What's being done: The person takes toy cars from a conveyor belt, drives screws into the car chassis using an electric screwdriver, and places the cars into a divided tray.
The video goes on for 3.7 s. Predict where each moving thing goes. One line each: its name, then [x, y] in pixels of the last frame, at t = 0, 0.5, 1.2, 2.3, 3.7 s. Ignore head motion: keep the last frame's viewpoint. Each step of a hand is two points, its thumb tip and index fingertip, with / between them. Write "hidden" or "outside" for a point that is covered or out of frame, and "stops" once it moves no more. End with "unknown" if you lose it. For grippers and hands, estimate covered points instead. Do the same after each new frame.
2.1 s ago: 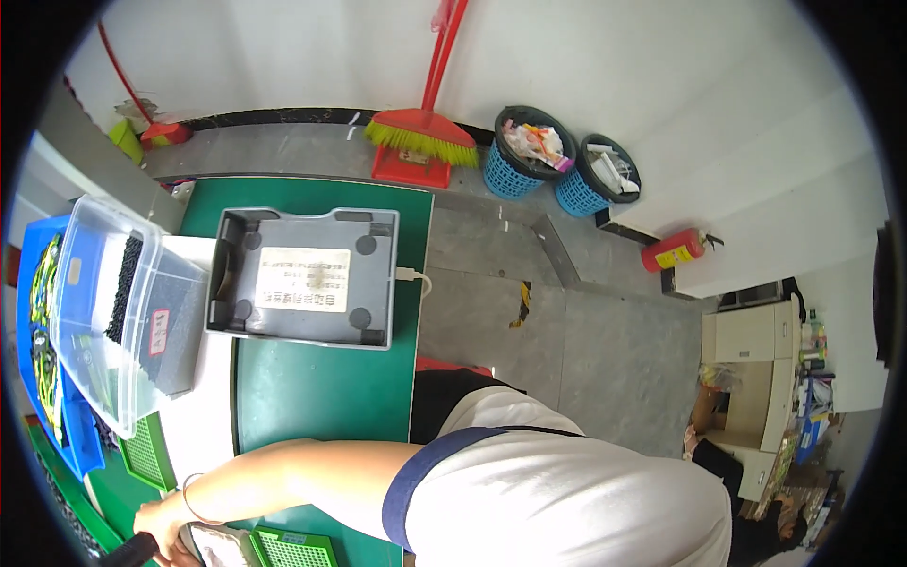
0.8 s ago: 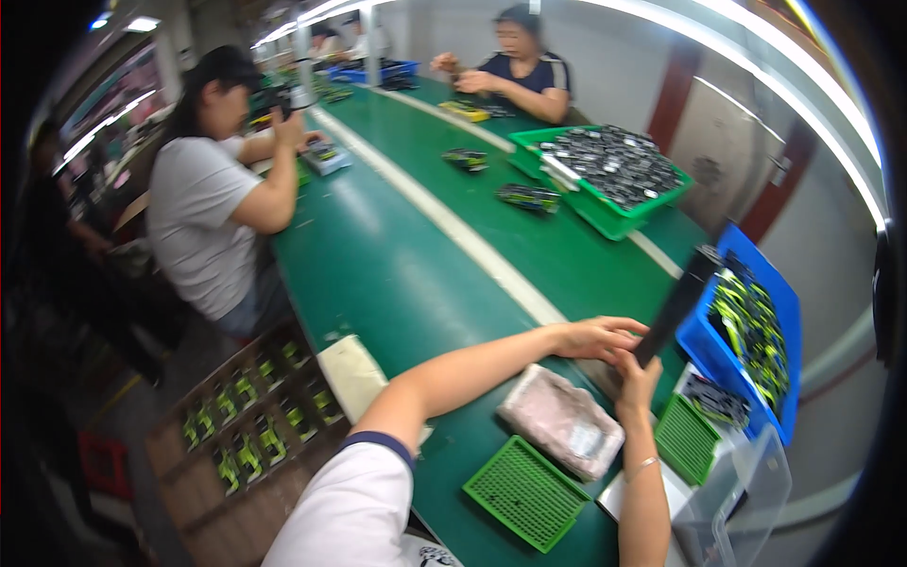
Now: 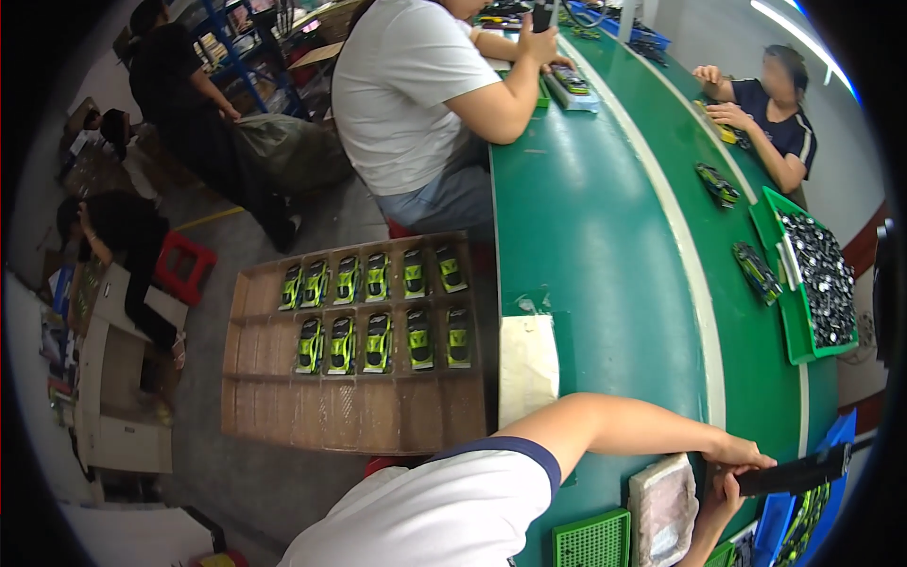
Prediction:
black electric screwdriver: [794, 475] [780, 497] stops

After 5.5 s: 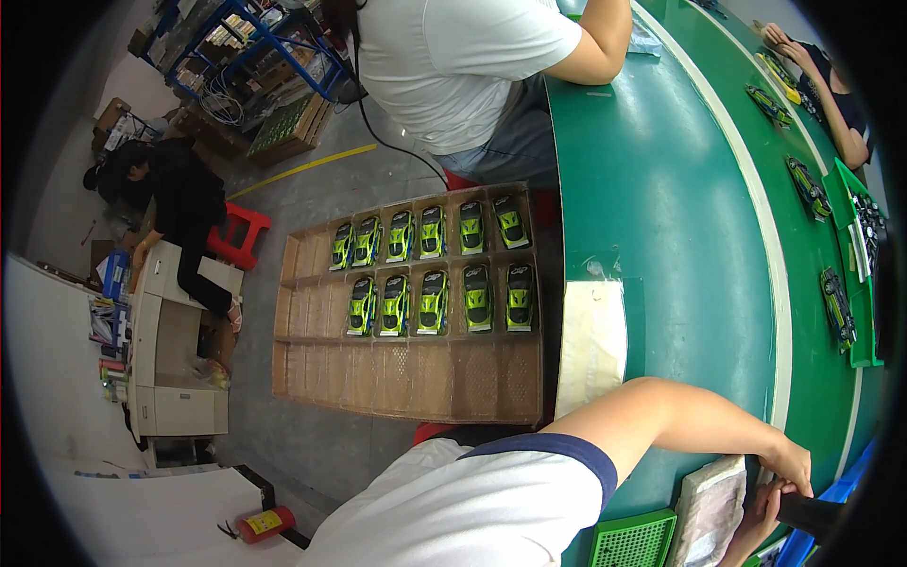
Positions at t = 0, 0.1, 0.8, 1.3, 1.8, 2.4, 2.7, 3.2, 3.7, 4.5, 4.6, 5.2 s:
black electric screwdriver: [813, 516] [813, 516] [814, 516] hidden [816, 508] [817, 500] [817, 494] [811, 477] stops
left hand: [805, 499]/[783, 498] [804, 500]/[783, 498] [804, 500]/[784, 498] [809, 504]/[787, 503] [798, 490]/[783, 498] [797, 483]/[784, 492] [799, 477]/[784, 488] [796, 466]/[780, 477] [799, 469]/[785, 478] stops
right hand: [778, 491]/[778, 490] [777, 491]/[778, 489] [780, 491]/[778, 487] [779, 498]/[784, 492] [765, 490]/[771, 486] [768, 487]/[771, 486] [765, 482]/[770, 483] [760, 475]/[764, 477] [764, 474]/[766, 478] [769, 474]/[773, 475] [768, 473]/[774, 473] [762, 475]/[765, 478]

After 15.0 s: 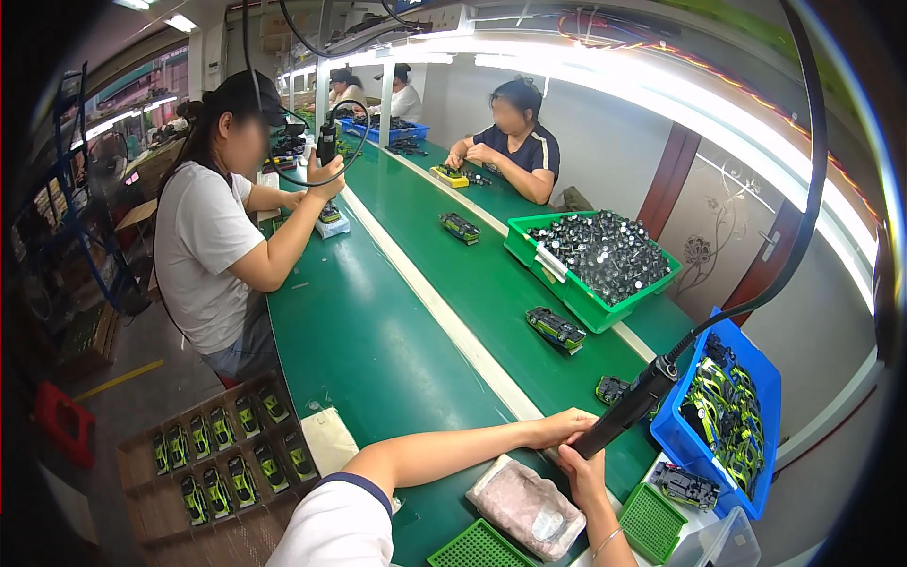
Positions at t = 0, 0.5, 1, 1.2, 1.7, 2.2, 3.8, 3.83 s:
black electric screwdriver: [625, 408] [622, 411] [604, 395] [599, 396] [582, 392] [612, 390] [599, 368] [598, 369]
lime green and black toy car: [622, 395] [622, 395] [622, 395] [622, 395] [598, 386] [494, 384] [540, 472] [541, 473]
left hand: [601, 421]/[598, 437] [599, 426]/[598, 440] [593, 419]/[593, 434] [596, 414]/[594, 415] [589, 402]/[592, 377] [485, 368]/[517, 391] [536, 457]/[575, 483] [536, 457]/[575, 482]
right hand: [562, 448]/[572, 443] [560, 449]/[568, 447] [555, 442]/[562, 439] [555, 447]/[563, 442] [541, 446]/[550, 439] [556, 441]/[563, 439] [549, 435]/[551, 419] [549, 435]/[550, 420]

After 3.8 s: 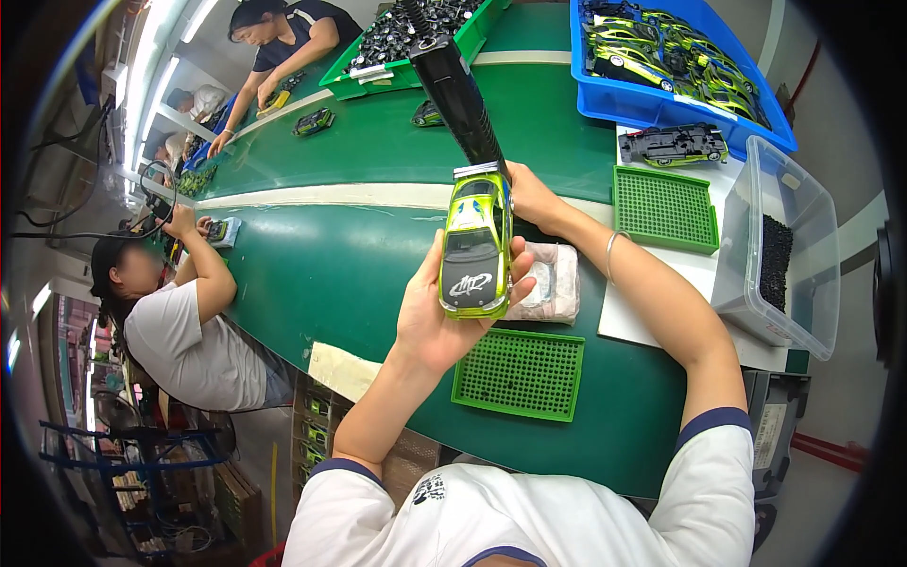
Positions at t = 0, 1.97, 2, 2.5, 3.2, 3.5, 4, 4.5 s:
black electric screwdriver: [459, 108] [492, 110] [496, 112] [597, 140] [539, 311] [541, 317] [432, 240] [371, 196]
lime green and black toy car: [476, 242] [497, 271] [497, 271] [497, 271] [499, 270] [500, 269] [505, 273] [497, 274]
lime green and black toy car: [431, 115] [434, 217] [434, 218] [428, 222] [420, 221] stops
left hand: [438, 236]/[501, 227] [432, 241]/[419, 212] [432, 241]/[421, 210] [434, 241]/[425, 202] [456, 301]/[454, 233] [451, 298]/[450, 244] [457, 298]/[451, 250] [457, 301]/[447, 251]
right hand: [475, 200]/[468, 186] [477, 136]/[489, 114] [477, 128]/[491, 109] [641, 136]/[567, 84] [553, 406]/[503, 277] [539, 419]/[499, 284] [560, 403]/[361, 175] [357, 262]/[384, 186]

